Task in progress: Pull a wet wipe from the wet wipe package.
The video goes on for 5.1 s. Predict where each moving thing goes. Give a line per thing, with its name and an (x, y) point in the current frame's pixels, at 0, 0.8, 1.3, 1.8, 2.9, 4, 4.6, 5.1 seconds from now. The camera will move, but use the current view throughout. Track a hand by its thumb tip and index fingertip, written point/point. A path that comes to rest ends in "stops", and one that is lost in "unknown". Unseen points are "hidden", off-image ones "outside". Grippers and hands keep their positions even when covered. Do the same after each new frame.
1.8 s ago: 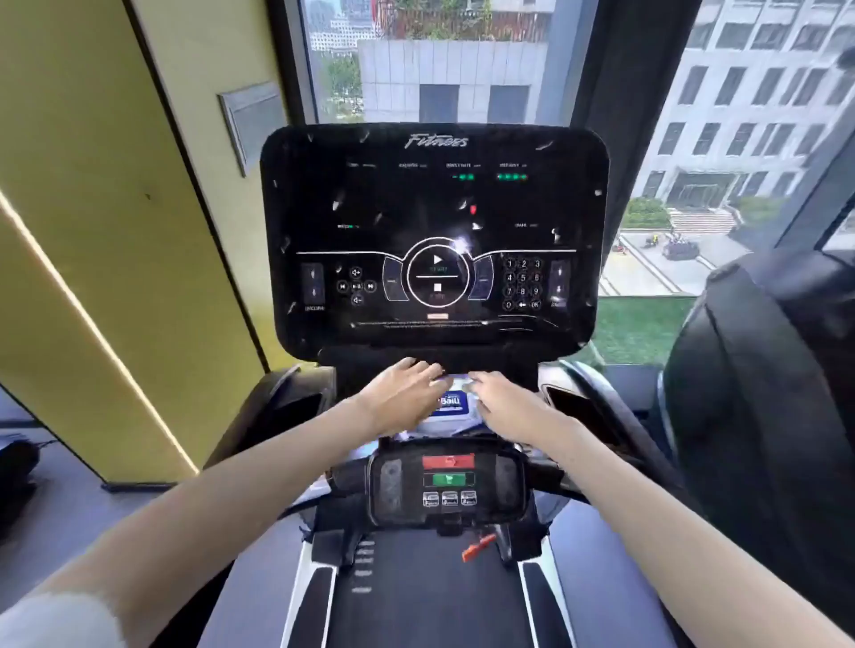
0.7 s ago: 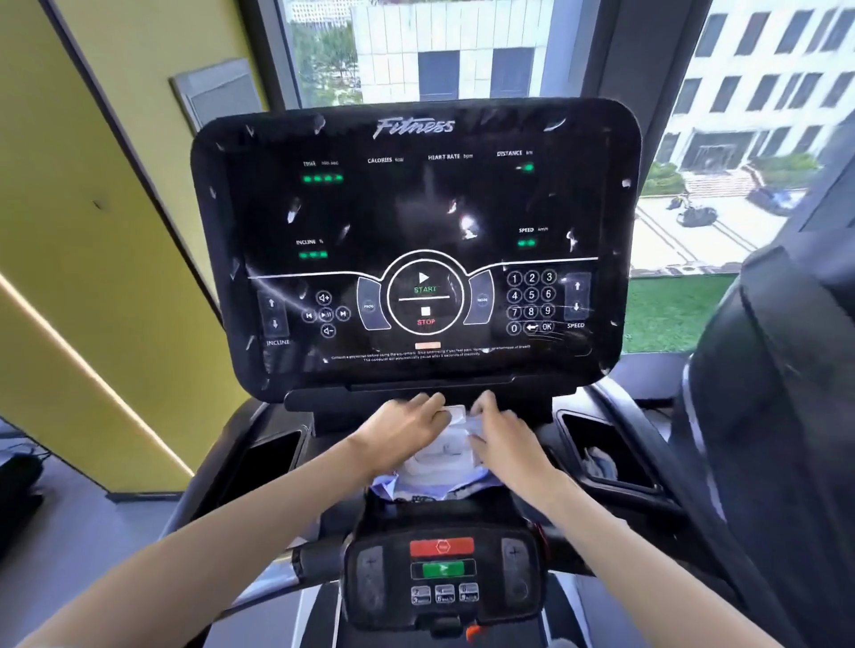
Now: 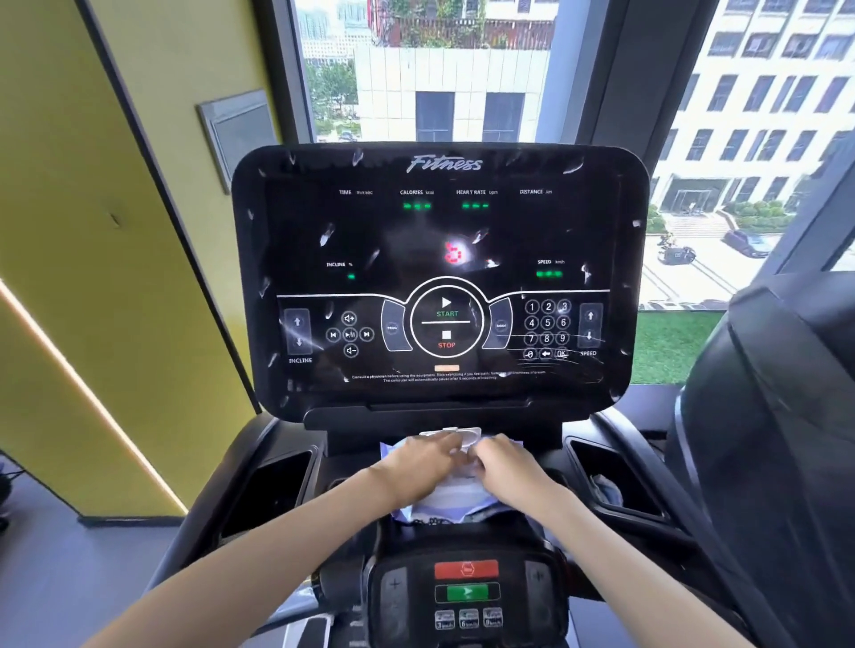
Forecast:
white wet wipe: hidden hidden (446, 457) (458, 453) (505, 449) (501, 454) (460, 415) (460, 408)
left hand: (430, 458)/(461, 453) (415, 472)/(418, 477) (457, 475)/(434, 462) (449, 477)/(435, 467) (429, 465)/(442, 457) (472, 446)/(490, 450) (466, 353)/(473, 367) (459, 369)/(477, 356)
right hand: (480, 460)/(473, 461) (459, 472)/(453, 475) (454, 460)/(451, 452) (463, 428)/(467, 433) (530, 373)/(524, 375) (492, 393)/(514, 410) (476, 368)/(504, 375) (475, 370)/(502, 370)

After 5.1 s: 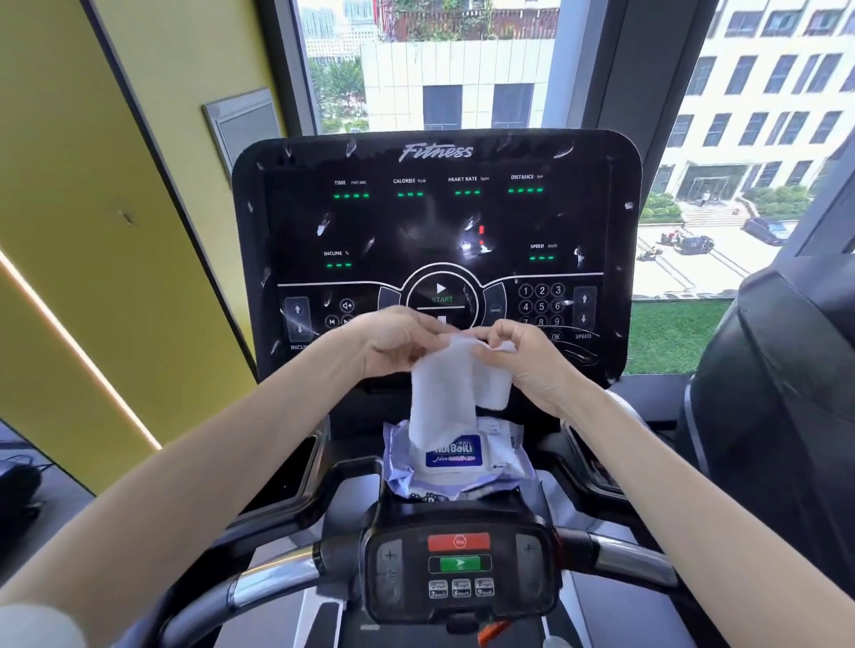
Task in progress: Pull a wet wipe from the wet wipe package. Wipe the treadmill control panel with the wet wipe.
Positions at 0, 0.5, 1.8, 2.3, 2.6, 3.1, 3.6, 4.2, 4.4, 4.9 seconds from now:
white wet wipe: (452, 387) (419, 315) (419, 299) (443, 291) (442, 290) (394, 315) (303, 299) (262, 254) (206, 159) (271, 184)
left hand: (450, 350)/(469, 338) (394, 258)/(388, 233) (370, 271)/(375, 278) (448, 269)/(457, 272) (428, 285)/(442, 256) (356, 290)/(371, 282) (296, 268)/(301, 257) (255, 259)/(257, 245) (201, 165)/(202, 164) (250, 184)/(269, 177)
right hand: (466, 351)/(491, 350) (452, 324)/(431, 320) (455, 266)/(453, 266) (511, 239)/(458, 262) (464, 276)/(446, 268) (432, 270)/(399, 297) (309, 275)/(306, 277) (285, 225)/(279, 225) (301, 236)/(287, 212) (328, 261)/(301, 216)

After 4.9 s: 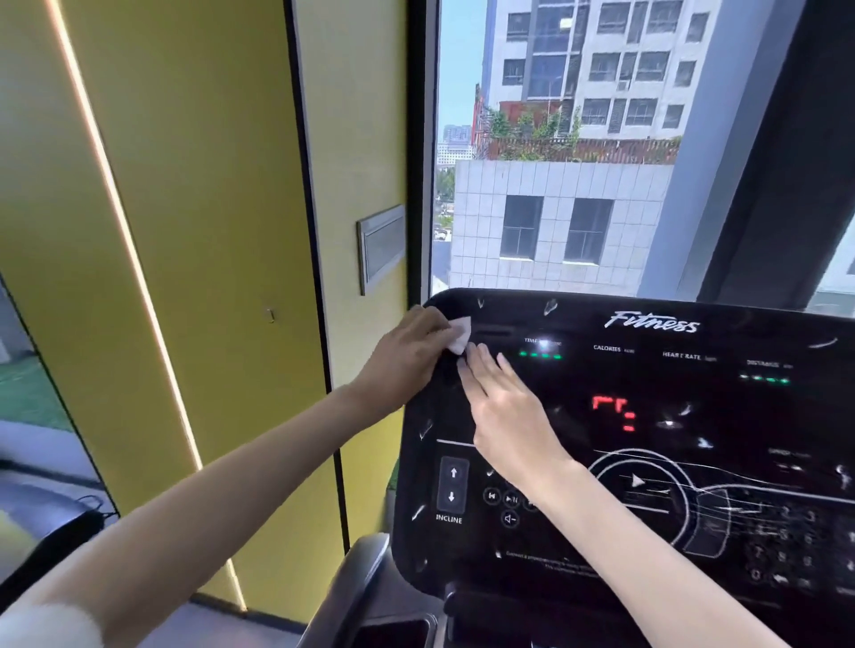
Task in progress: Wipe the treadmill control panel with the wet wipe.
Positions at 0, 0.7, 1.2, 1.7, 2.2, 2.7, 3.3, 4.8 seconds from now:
white wet wipe: (457, 334) (442, 331) (442, 349) (425, 348) (433, 388) (445, 420) (428, 411) (445, 478)
left hand: (437, 332)/(454, 325) (428, 339)/(445, 330) (427, 353)/(445, 350) (403, 360)/(429, 351) (402, 384)/(427, 381) (411, 418)/(439, 415) (403, 415)/(424, 405) (420, 472)/(443, 466)
right hand: (500, 423)/(477, 368) (500, 422)/(475, 367) (501, 422)/(476, 368) (507, 421)/(479, 366) (511, 419)/(479, 365) (511, 420)/(478, 366) (510, 420)/(471, 364) (513, 471)/(486, 422)

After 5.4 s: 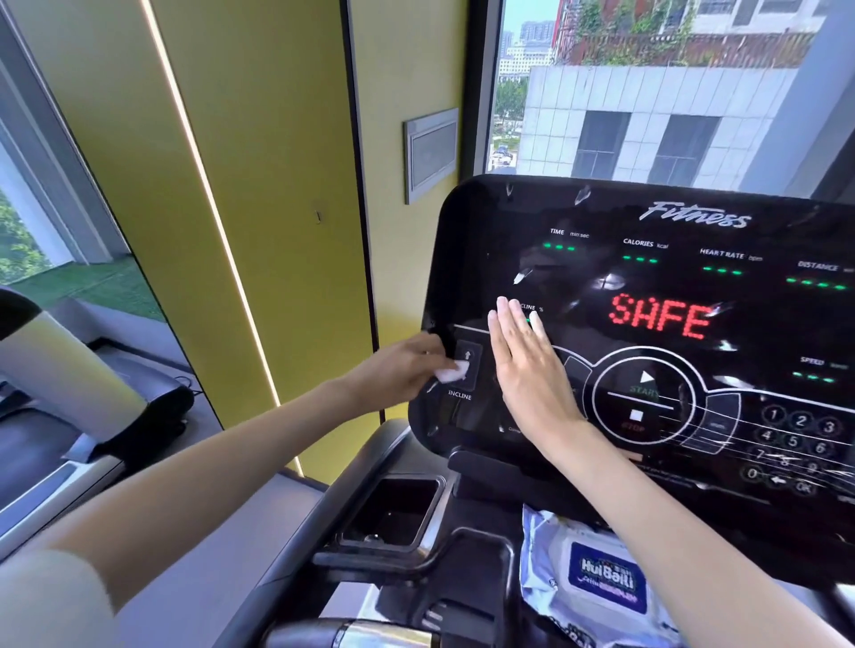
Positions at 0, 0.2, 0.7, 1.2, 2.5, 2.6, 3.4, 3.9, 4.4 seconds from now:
white wet wipe: (452, 371) (451, 367) (433, 358) (435, 377) (433, 427) (425, 421) (426, 334) (477, 156) (494, 158)
left hand: (428, 366)/(451, 364) (427, 366)/(451, 364) (411, 356)/(433, 355) (409, 386)/(434, 375) (419, 437)/(434, 416) (416, 435)/(431, 415) (416, 350)/(428, 340) (479, 174)/(490, 193) (491, 170)/(494, 177)
right hand: (526, 353)/(504, 310) (524, 355)/(503, 309) (509, 428)/(482, 379) (508, 438)/(487, 385) (511, 445)/(484, 385) (510, 446)/(484, 383) (512, 419)/(488, 374) (627, 313)/(608, 237) (629, 312)/(607, 242)

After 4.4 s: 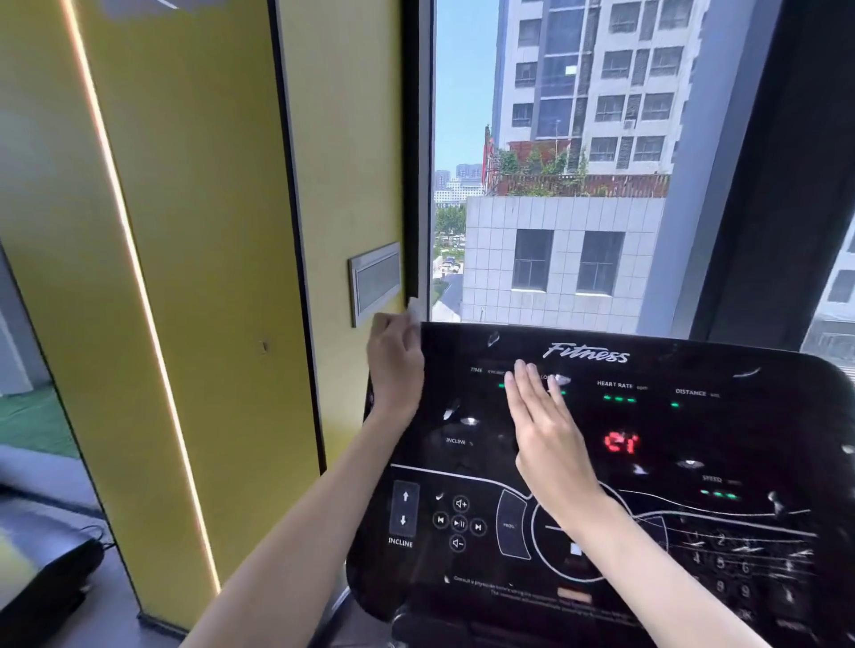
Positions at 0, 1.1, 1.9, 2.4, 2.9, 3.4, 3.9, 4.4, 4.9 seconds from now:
white wet wipe: (414, 310) (428, 314) (518, 324) (480, 292) (556, 332) (539, 310) (609, 316) (624, 311) (649, 318)
left hand: (412, 320)/(416, 324) (432, 322)/(431, 323) (513, 332)/(516, 325) (486, 318)/(488, 310) (544, 343)/(549, 325) (542, 329)/(540, 321) (605, 339)/(607, 329) (626, 337)/(625, 328) (642, 330)/(645, 323)
right hand: (550, 441)/(520, 377) (553, 443)/(523, 383) (550, 427)/(516, 363) (638, 454)/(614, 372) (644, 465)/(611, 385) (643, 453)/(615, 376) (732, 462)/(703, 384) (723, 478)/(687, 401) (722, 477)/(685, 401)

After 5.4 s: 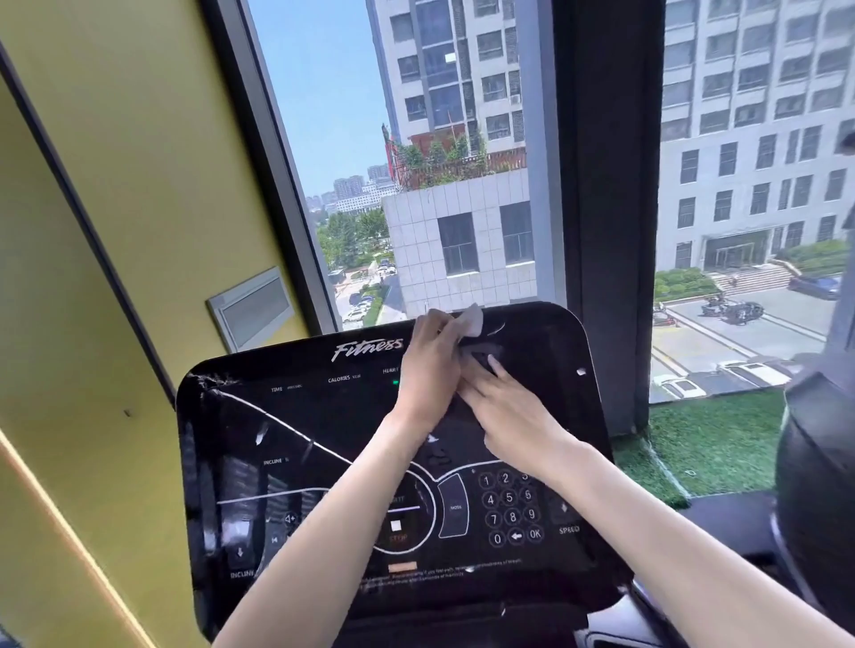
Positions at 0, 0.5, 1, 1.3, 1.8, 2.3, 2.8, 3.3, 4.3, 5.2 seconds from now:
white wet wipe: (468, 322) (427, 299) (494, 317) (507, 311) (541, 319) (543, 287) (593, 354) (584, 334) (610, 429) (609, 395)
left hand: (450, 333)/(461, 323) (426, 313)/(429, 309) (481, 328)/(491, 318) (496, 319)/(502, 314) (524, 327)/(532, 319) (532, 303)/(538, 302) (556, 353)/(579, 358) (557, 339)/(576, 339) (605, 432)/(624, 414) (591, 408)/(602, 396)
right hand: (494, 410)/(449, 354) (559, 434)/(523, 361) (560, 429)/(525, 360) (558, 433)/(526, 361) (551, 424)/(520, 358) (621, 490)/(583, 413) (619, 467)/(586, 401) (620, 479)/(585, 410) (630, 417)/(643, 400) (631, 384)/(608, 395)

